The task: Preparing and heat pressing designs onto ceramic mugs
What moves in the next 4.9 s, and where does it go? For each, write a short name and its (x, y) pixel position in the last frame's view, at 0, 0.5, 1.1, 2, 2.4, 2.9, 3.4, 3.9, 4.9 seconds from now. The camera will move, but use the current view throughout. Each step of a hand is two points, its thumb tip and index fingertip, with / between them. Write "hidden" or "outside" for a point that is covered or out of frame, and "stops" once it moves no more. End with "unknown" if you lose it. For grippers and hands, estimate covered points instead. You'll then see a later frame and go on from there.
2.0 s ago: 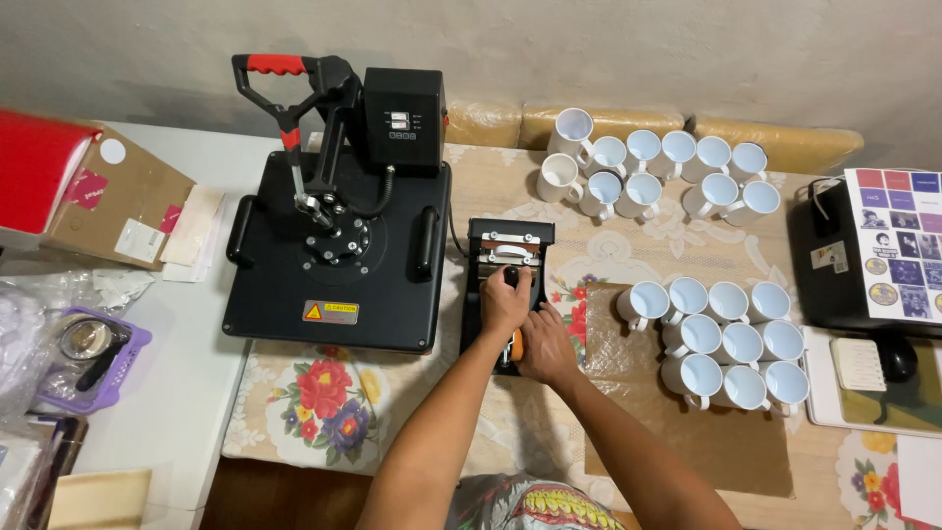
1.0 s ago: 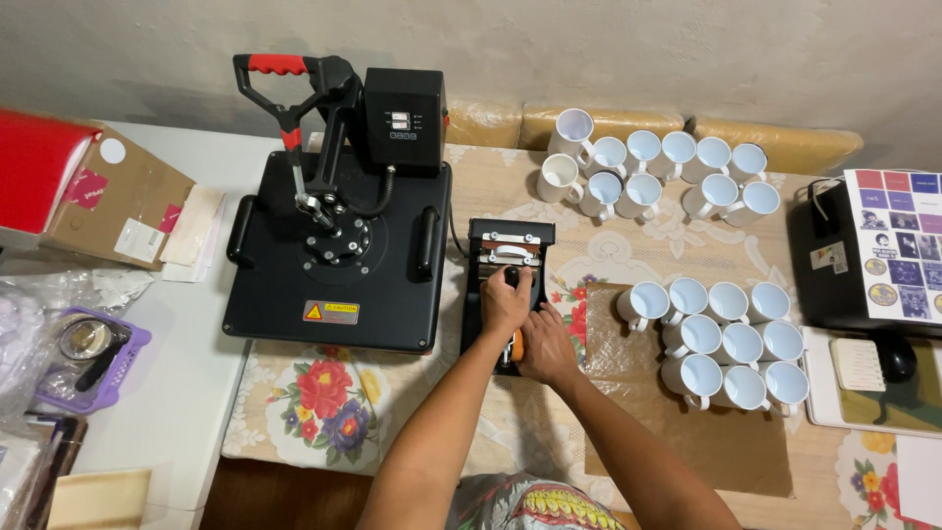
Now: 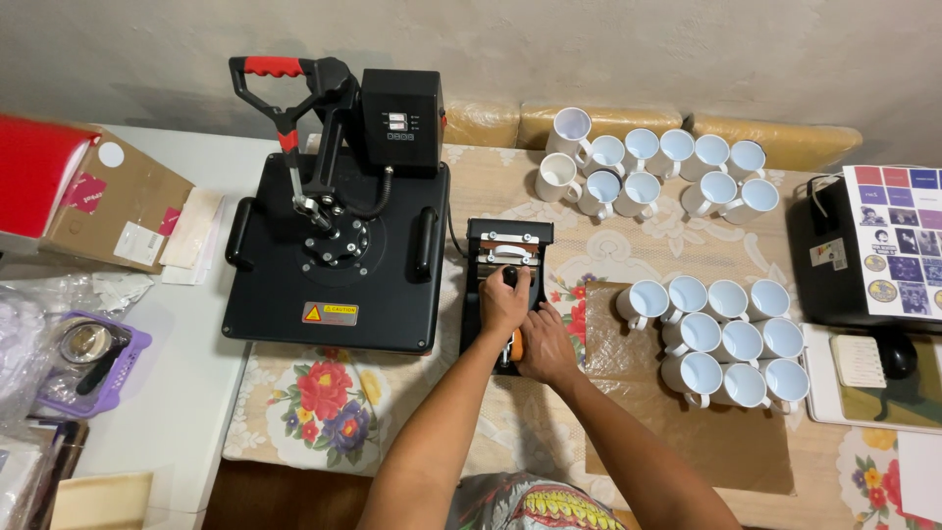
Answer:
black mug press lever: (509, 277) (510, 279) (509, 277) (506, 278) (521, 367) (506, 406) stops
orange cloth: (517, 346) (515, 347) (513, 347) (512, 345) (521, 333) (554, 280) (507, 259) (551, 260) (630, 420)
white ceramic mug: (509, 253) (509, 253) (509, 253) (509, 253) (509, 253) (509, 253) (516, 256) (524, 258) (625, 397)
left hand: (522, 264)/(518, 286) (523, 264)/(519, 287) (523, 266)/(520, 288) (519, 266)/(515, 284) (506, 361)/(525, 381) (513, 440)/(522, 425) (508, 438)/(520, 424) (516, 446)/(520, 427) (601, 383)/(600, 370)
right hand: (520, 356)/(521, 330) (518, 365)/(518, 325) (512, 367)/(520, 321) (513, 364)/(512, 318) (525, 361)/(530, 343) (556, 285)/(571, 279) (506, 260)/(514, 240) (563, 275)/(558, 259) (642, 433)/(653, 412)

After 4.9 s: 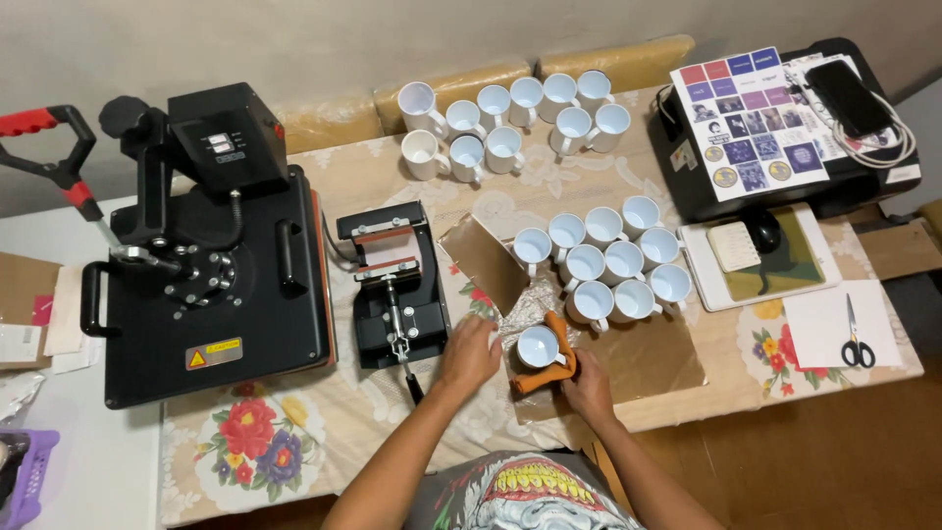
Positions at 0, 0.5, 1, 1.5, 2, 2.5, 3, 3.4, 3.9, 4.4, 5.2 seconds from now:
orange cloth: (548, 368) (547, 356) (533, 331) (546, 342) (612, 366) stops
white ceramic mug: (539, 347) (546, 323) (548, 292) stops
white ceramic mug: (503, 149) (503, 149) (503, 149) (503, 149) (503, 149) (503, 149) (507, 151) (498, 203) (505, 354) (501, 352) (492, 370)
small brown wrapping sheet: (486, 262) (486, 262) (486, 262) (486, 262) (486, 262) (486, 262) (479, 258) (479, 285) (514, 377) (506, 380) (475, 360)
left hand: (500, 342)/(498, 331) (518, 358)/(510, 354) (492, 405)/(489, 410) (499, 379)/(496, 384) (498, 360)/(496, 366) (501, 307)/(505, 315) (493, 302)/(489, 306) (489, 332)/(484, 332) (490, 399)/(482, 404) (494, 388)/(467, 386) (494, 373)/(489, 375)
right hand: (561, 376)/(566, 354) (565, 357)/(565, 345) (562, 328)/(560, 324) (560, 354)/(571, 359) (594, 312)/(611, 308) (506, 175)/(527, 160) (512, 174)/(517, 173) (513, 220)/(524, 211) (510, 337)/(505, 333) (486, 336)/(496, 327) (510, 405)/(504, 366)

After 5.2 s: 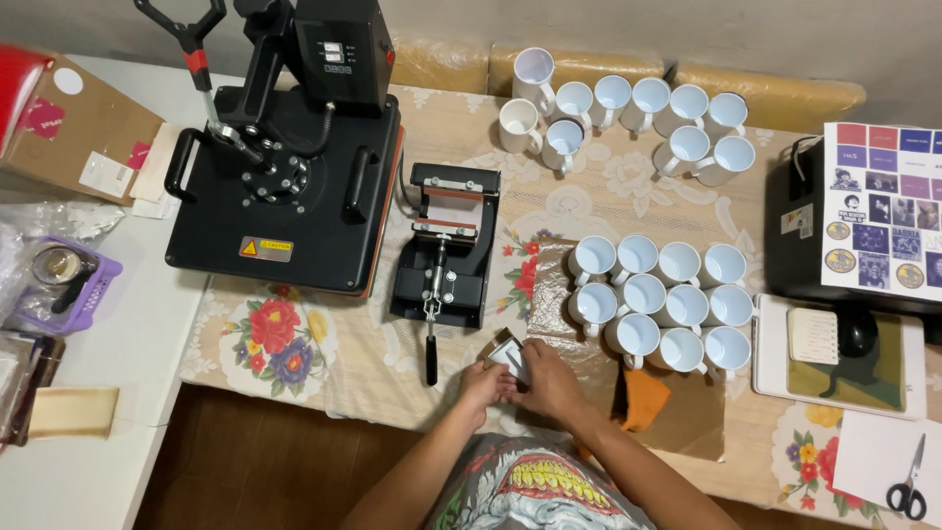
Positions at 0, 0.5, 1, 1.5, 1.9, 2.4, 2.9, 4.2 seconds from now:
white ceramic mug: (508, 361) (505, 344) (448, 315) (393, 286) (391, 281) (412, 286) (420, 280) (469, 270)
small brown wrapping sheet: (496, 346) (522, 324) (457, 287) (391, 244) (392, 237) (402, 241) (412, 238) (467, 230)
left hand: (509, 364)/(503, 363) (506, 337)/(478, 318) (464, 301)/(457, 288) (407, 284)/(406, 256) (402, 280)/(419, 251) (426, 286)/(432, 259) (442, 283)/(438, 255) (385, 111)/(337, 73)
right hand: (513, 400)/(522, 362) (517, 350)/(537, 343) (462, 325)/(484, 307) (404, 307)/(429, 290) (391, 302)/(418, 286) (412, 302)/(437, 289) (437, 297)/(455, 288) (477, 299)/(503, 297)

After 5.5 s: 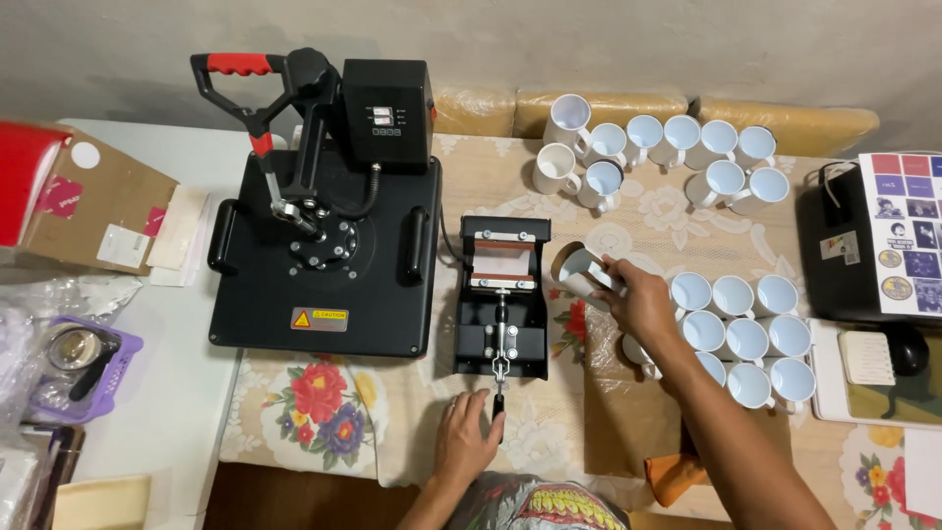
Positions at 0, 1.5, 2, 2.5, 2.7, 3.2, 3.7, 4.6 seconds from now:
white ceramic mug: (584, 274) (519, 267) (515, 267) stops
small brown wrapping sheet: (567, 258) (537, 266) (535, 266) (530, 264) (529, 262) (525, 265) stops
right hand: (601, 297)/(614, 288) (570, 290)/(561, 267) (565, 293)/(558, 271) (574, 281)/(565, 276) (569, 275)/(560, 269) (562, 281)/(552, 267) (556, 276)/(540, 269) (555, 275)/(540, 265)

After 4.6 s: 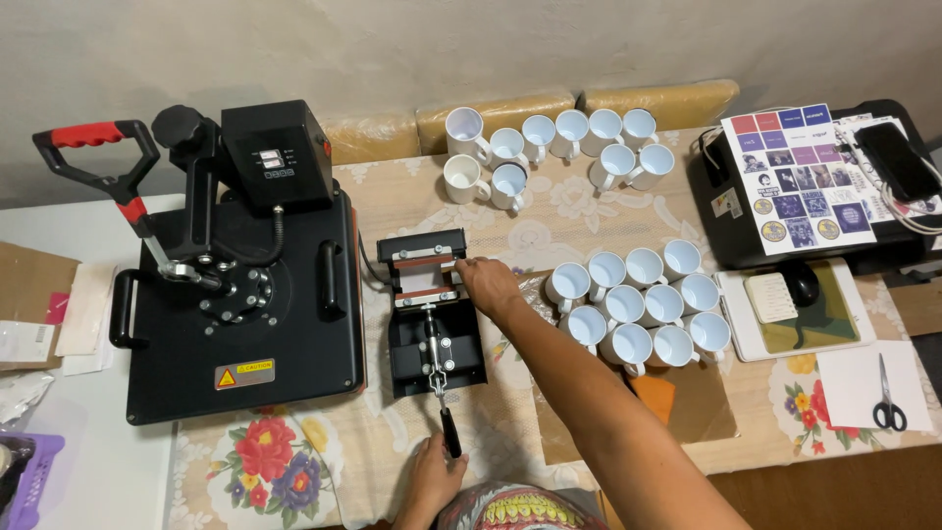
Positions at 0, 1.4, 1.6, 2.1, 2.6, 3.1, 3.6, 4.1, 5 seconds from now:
black mug press lever: (449, 431) (449, 433) (448, 433) (451, 433) (432, 437) (419, 332) (427, 296) stops
orange cloth: (653, 397) (653, 397) (653, 397) (653, 397) (653, 397) (653, 397) (636, 434) (482, 361) (479, 317)
small brown wrapping sheet: (445, 277) (443, 275) (441, 275) (406, 280) (401, 277) hidden hidden hidden hidden
left hand: (467, 456)/(452, 445) (466, 453)/(452, 443) (466, 453)/(452, 443) (475, 441)/(442, 421) (466, 467)/(423, 413) (440, 323)/(428, 306) (438, 280)/(434, 286) (436, 275)/(437, 298) (430, 277)/(433, 295)
right hand: (480, 278)/(465, 272) (479, 276)/(465, 272) (478, 274)/(462, 267) (452, 274)/(441, 267) (428, 274)/(421, 259) (582, 378)/(587, 366) (650, 417)/(652, 416) (502, 342)/(516, 324) (455, 361)/(451, 324)

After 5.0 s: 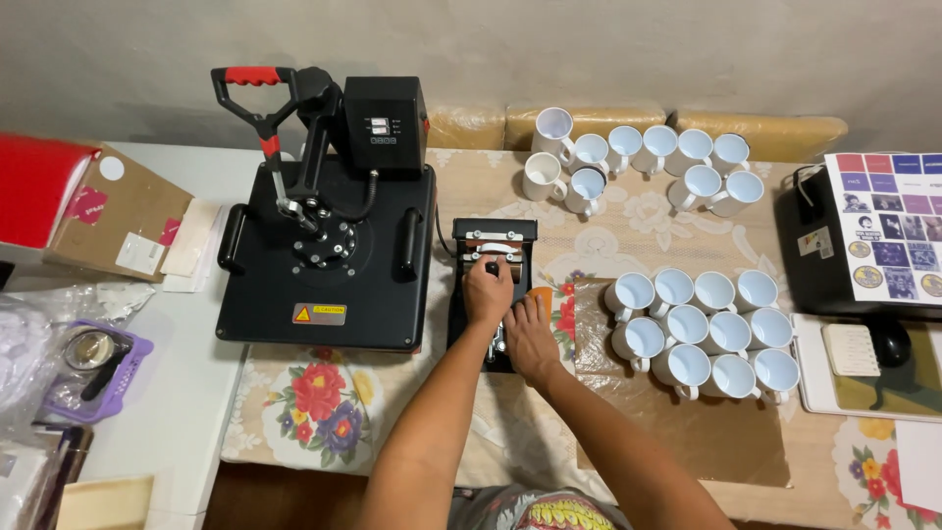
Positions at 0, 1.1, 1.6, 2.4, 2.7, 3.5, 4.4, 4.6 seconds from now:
right hand: (505, 347)/(507, 311) (504, 346)/(504, 326) (501, 346)/(504, 327) (499, 347)/(503, 328) (499, 346)/(501, 325) (503, 344)/(505, 328) stops

